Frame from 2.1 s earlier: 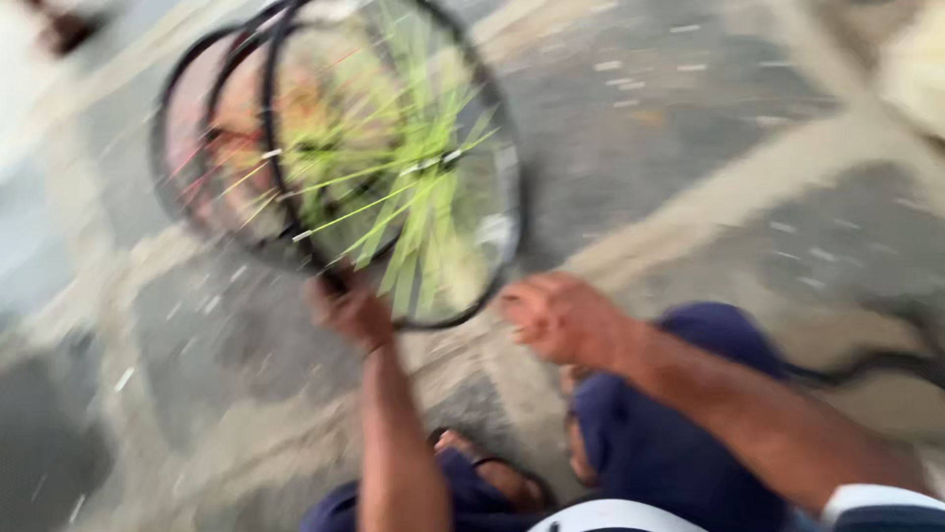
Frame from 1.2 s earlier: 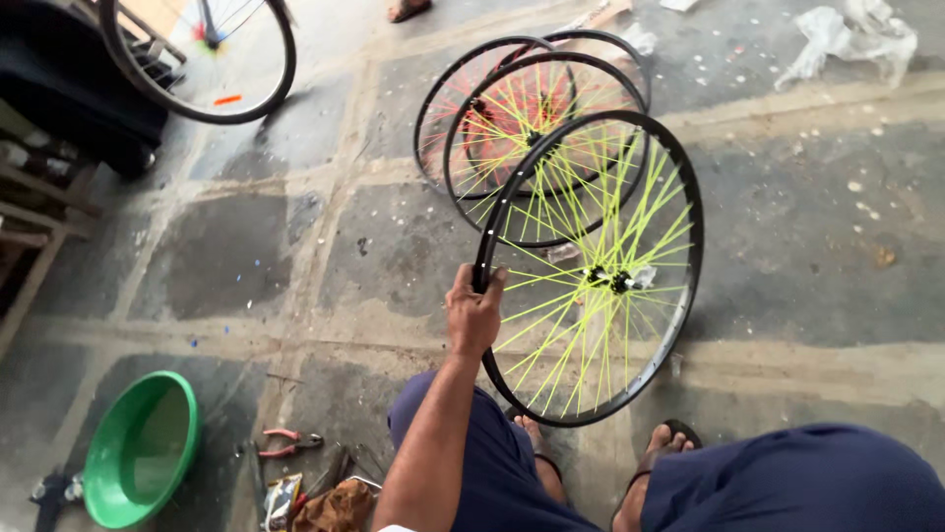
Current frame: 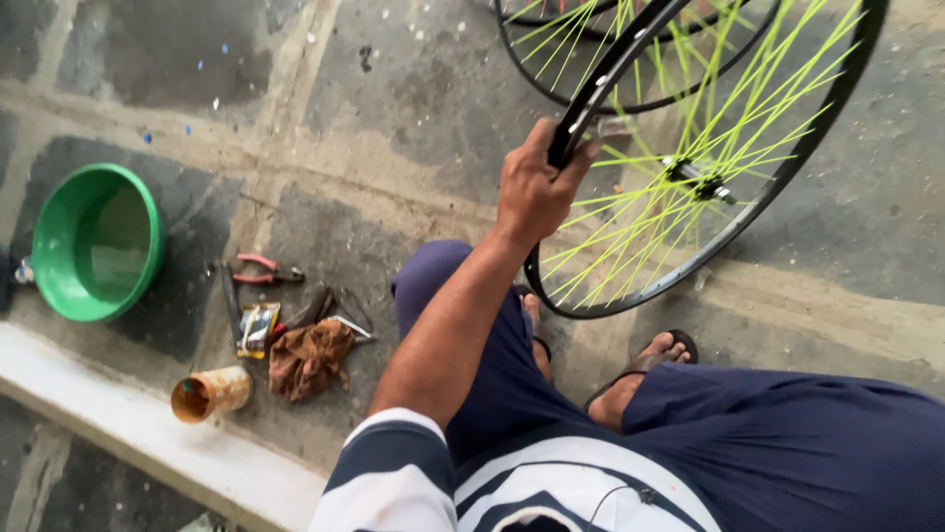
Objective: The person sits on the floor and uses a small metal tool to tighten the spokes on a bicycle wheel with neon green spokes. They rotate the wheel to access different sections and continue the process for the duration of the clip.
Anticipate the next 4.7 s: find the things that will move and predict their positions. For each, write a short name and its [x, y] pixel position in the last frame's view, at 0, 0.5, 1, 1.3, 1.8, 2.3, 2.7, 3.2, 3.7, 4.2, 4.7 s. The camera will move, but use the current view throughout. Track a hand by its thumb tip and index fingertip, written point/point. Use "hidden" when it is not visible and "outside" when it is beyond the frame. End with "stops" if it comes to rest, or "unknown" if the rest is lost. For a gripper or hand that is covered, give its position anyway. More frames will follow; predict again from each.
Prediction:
black bicycle wheel with neon green spokes: [700, 166] [663, 146] [757, 169] [819, 194] [801, 162] [751, 184] [719, 183] [736, 183] [742, 179] [738, 187] [691, 175]
small round metal spoke wrench: hidden hidden [799, 239] [811, 233] [808, 214] [808, 211] [758, 222] [786, 210] [796, 208] [781, 223] [709, 219]
left hand: [597, 144]/[567, 146] [628, 115]/[604, 96] [639, 198]/[630, 162] [706, 238]/[700, 199] [659, 220]/[671, 136] [641, 197]/[662, 127] [635, 185]/[666, 114] [635, 190]/[661, 113] [648, 164]/[662, 84] [639, 186]/[606, 119] [612, 88]/[594, 48]
right hand: [684, 278]/[685, 276] [726, 294]/[728, 291] [794, 223]/[794, 229] [837, 213]/[823, 214] [828, 203]/[830, 202] [803, 201]/[808, 202] [764, 210]/[761, 209] [802, 194]/[791, 196] [813, 193]/[803, 186] [790, 212]/[775, 211] [719, 219]/[714, 217]

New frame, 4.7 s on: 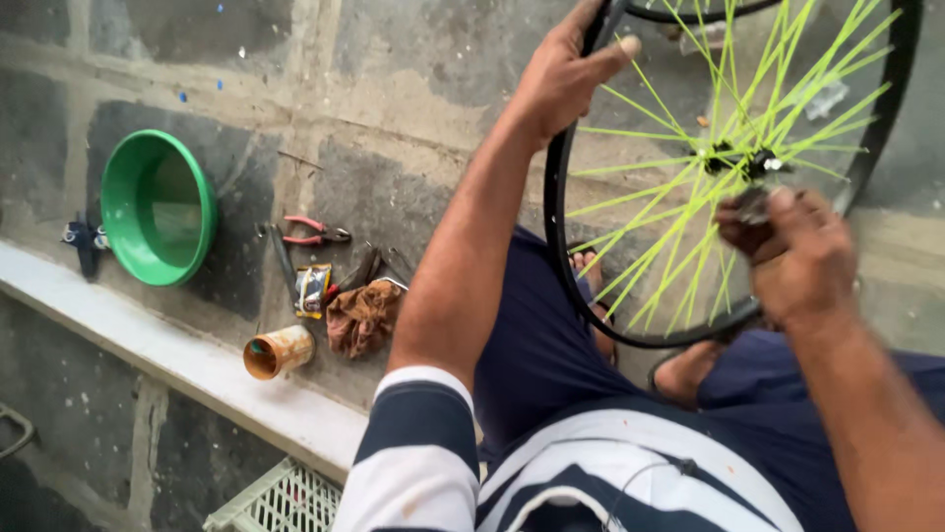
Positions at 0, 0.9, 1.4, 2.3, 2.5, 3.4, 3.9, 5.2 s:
black bicycle wheel with neon green spokes: [732, 157] [725, 163] [729, 163] [725, 163] [722, 163] [718, 164] [716, 170] [724, 181]
small round metal spoke wrench: [753, 207] [587, 251] [580, 255] [578, 257] [572, 253] [575, 256] [573, 270] [582, 224]
left hand: [635, 56]/[616, 4] [628, 60]/[611, 6] [631, 59]/[616, 12] [625, 59]/[613, 12] [625, 58]/[611, 4] [617, 60]/[603, 10] [628, 42]/[606, 28] [628, 59]/[606, 63]
right hand: [765, 208]/[760, 205] [584, 273]/[588, 250] [582, 258]/[573, 241] [578, 271]/[579, 241] [572, 279]/[566, 251] [576, 272]/[573, 248] [573, 287]/[563, 252] [571, 243]/[570, 210]

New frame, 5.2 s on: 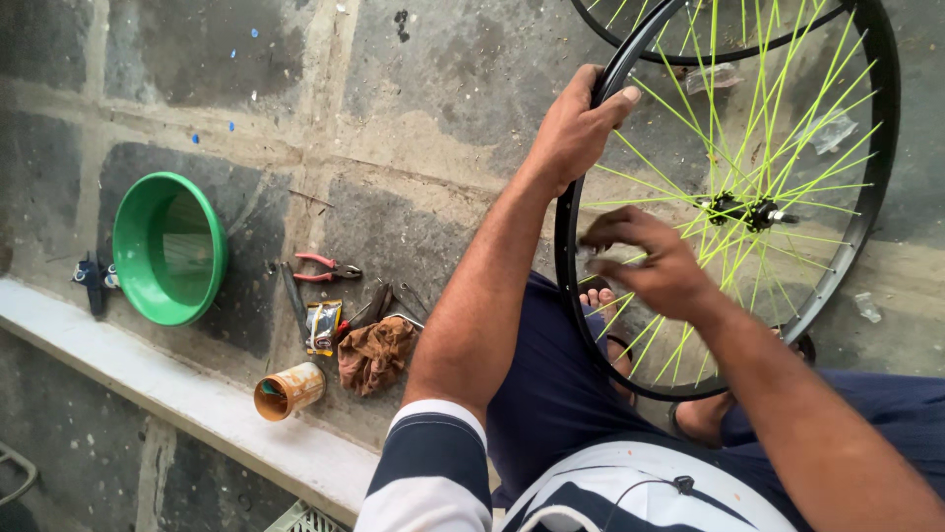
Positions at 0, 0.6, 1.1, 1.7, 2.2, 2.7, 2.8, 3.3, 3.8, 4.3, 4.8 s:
black bicycle wheel with neon green spokes: [734, 204] [735, 204] [734, 204] [738, 205] [734, 206] [738, 207] [734, 206] [743, 221] stops
small round metal spoke wrench: [594, 248] [587, 247] [590, 246] [596, 242] [597, 247] [596, 251] [593, 241] [594, 299] [596, 237] stops
left hand: [635, 89]/[613, 92] [636, 89]/[617, 89] [638, 89]/[617, 92] [639, 89]/[621, 86] [640, 89]/[623, 87] [644, 90]/[627, 86] [643, 88]/[626, 86] [649, 97]/[622, 74] [654, 101]/[630, 83] stops
right hand: [583, 267]/[581, 235] [584, 263]/[596, 230] [579, 270]/[582, 241] [585, 263]/[586, 235] [584, 268]/[592, 237] [585, 264]/[584, 225] [587, 266]/[581, 236] [602, 323]/[595, 303] [599, 246]/[597, 228] [595, 255]/[603, 228] [595, 257]/[600, 233]

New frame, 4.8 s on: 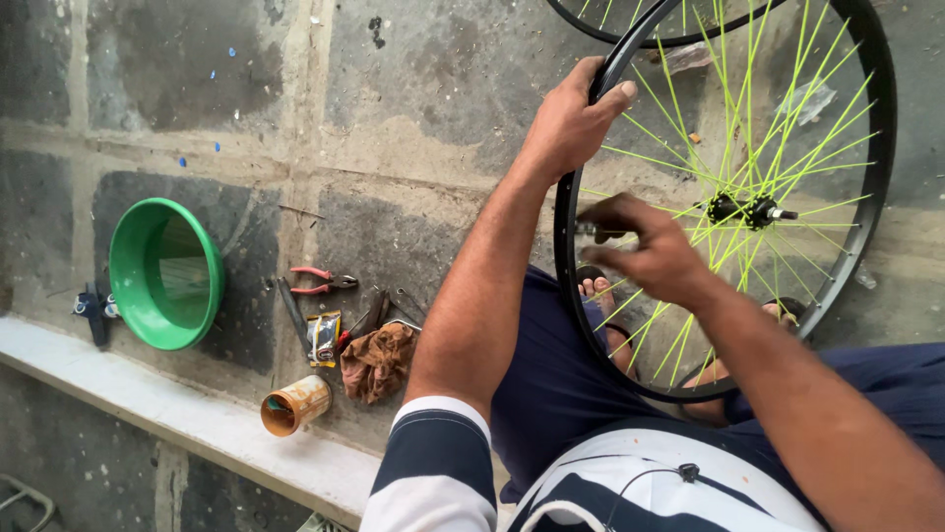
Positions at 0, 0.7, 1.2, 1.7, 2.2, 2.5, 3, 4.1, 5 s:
black bicycle wheel with neon green spokes: [732, 202] [732, 203] [730, 202] [731, 203] [728, 202] [727, 202] [712, 204] [725, 205] [721, 203]
left hand: [633, 87]/[608, 69] [631, 86]/[607, 71] [629, 88]/[606, 74] [630, 86]/[606, 71] [630, 86]/[607, 71] [630, 86]/[608, 71] [627, 72]/[598, 52] [624, 72]/[596, 77] [622, 72]/[597, 76]
right hand: [584, 250]/[586, 226] [583, 251]/[586, 226] [579, 249]/[587, 229] [586, 252]/[593, 218] [580, 249]/[583, 226] [585, 248]/[584, 218] [579, 255]/[572, 229] [593, 231]/[592, 215] [573, 243]/[581, 215]

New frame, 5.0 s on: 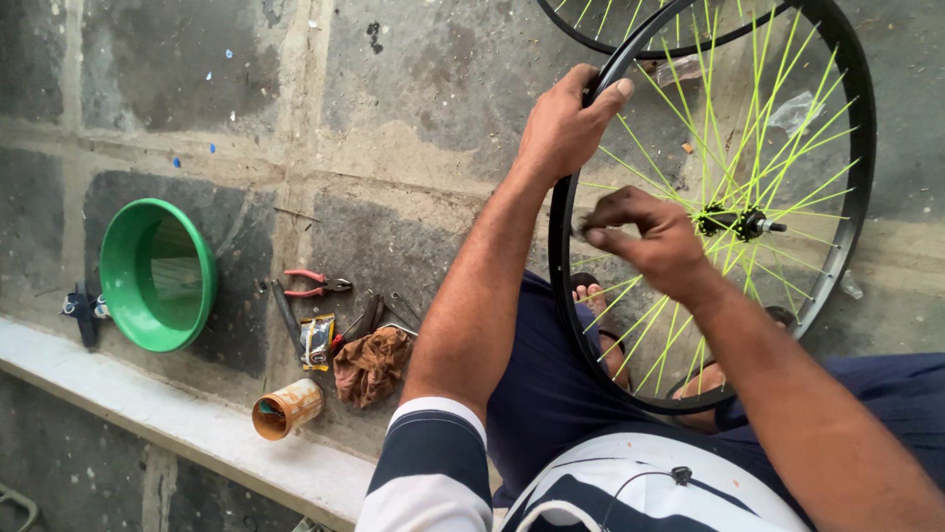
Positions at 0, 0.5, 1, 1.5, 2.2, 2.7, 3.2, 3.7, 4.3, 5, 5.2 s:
small round metal spoke wrench: [583, 228] [589, 232] [591, 227] [585, 223] [588, 234] [584, 218] [585, 312] [577, 257] stops
left hand: [626, 83]/[600, 87] [627, 87]/[603, 92] [629, 86]/[604, 92] [628, 86]/[604, 89] [629, 87]/[606, 93] [630, 83]/[605, 89] [621, 111]/[596, 110] [622, 85]/[597, 97] stops
right hand: [575, 250]/[583, 222] [576, 249]/[590, 221] [576, 247]/[583, 214] [574, 242]/[585, 220] [589, 238]/[590, 224] [571, 247]/[565, 215] [595, 327]/[586, 309] [580, 265]/[579, 248] [575, 271]/[577, 242] [581, 270]/[583, 252] [582, 273]/[586, 243]

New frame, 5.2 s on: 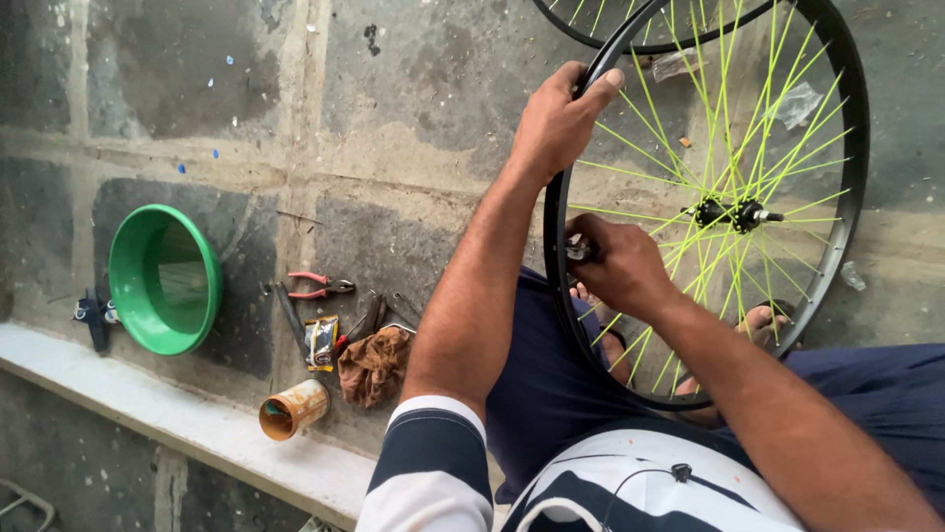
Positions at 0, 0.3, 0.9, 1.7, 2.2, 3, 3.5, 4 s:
small round metal spoke wrench: [579, 248] [582, 253] [582, 250] [576, 245] [579, 245] [583, 242] [586, 288] [578, 227]
left hand: [617, 76]/[594, 91] [616, 75]/[592, 87] [617, 73]/[593, 86] [619, 73]/[595, 86] [618, 72]/[594, 83] [623, 68]/[600, 76] [623, 96]/[600, 83] [614, 76]/[583, 125]
right hand: [579, 268]/[582, 239] [575, 267]/[581, 243] [579, 269]/[575, 238] [573, 264]/[576, 244] [581, 267]/[587, 236] [578, 266]/[577, 228] [593, 301]/[587, 280] [584, 233]/[580, 217]

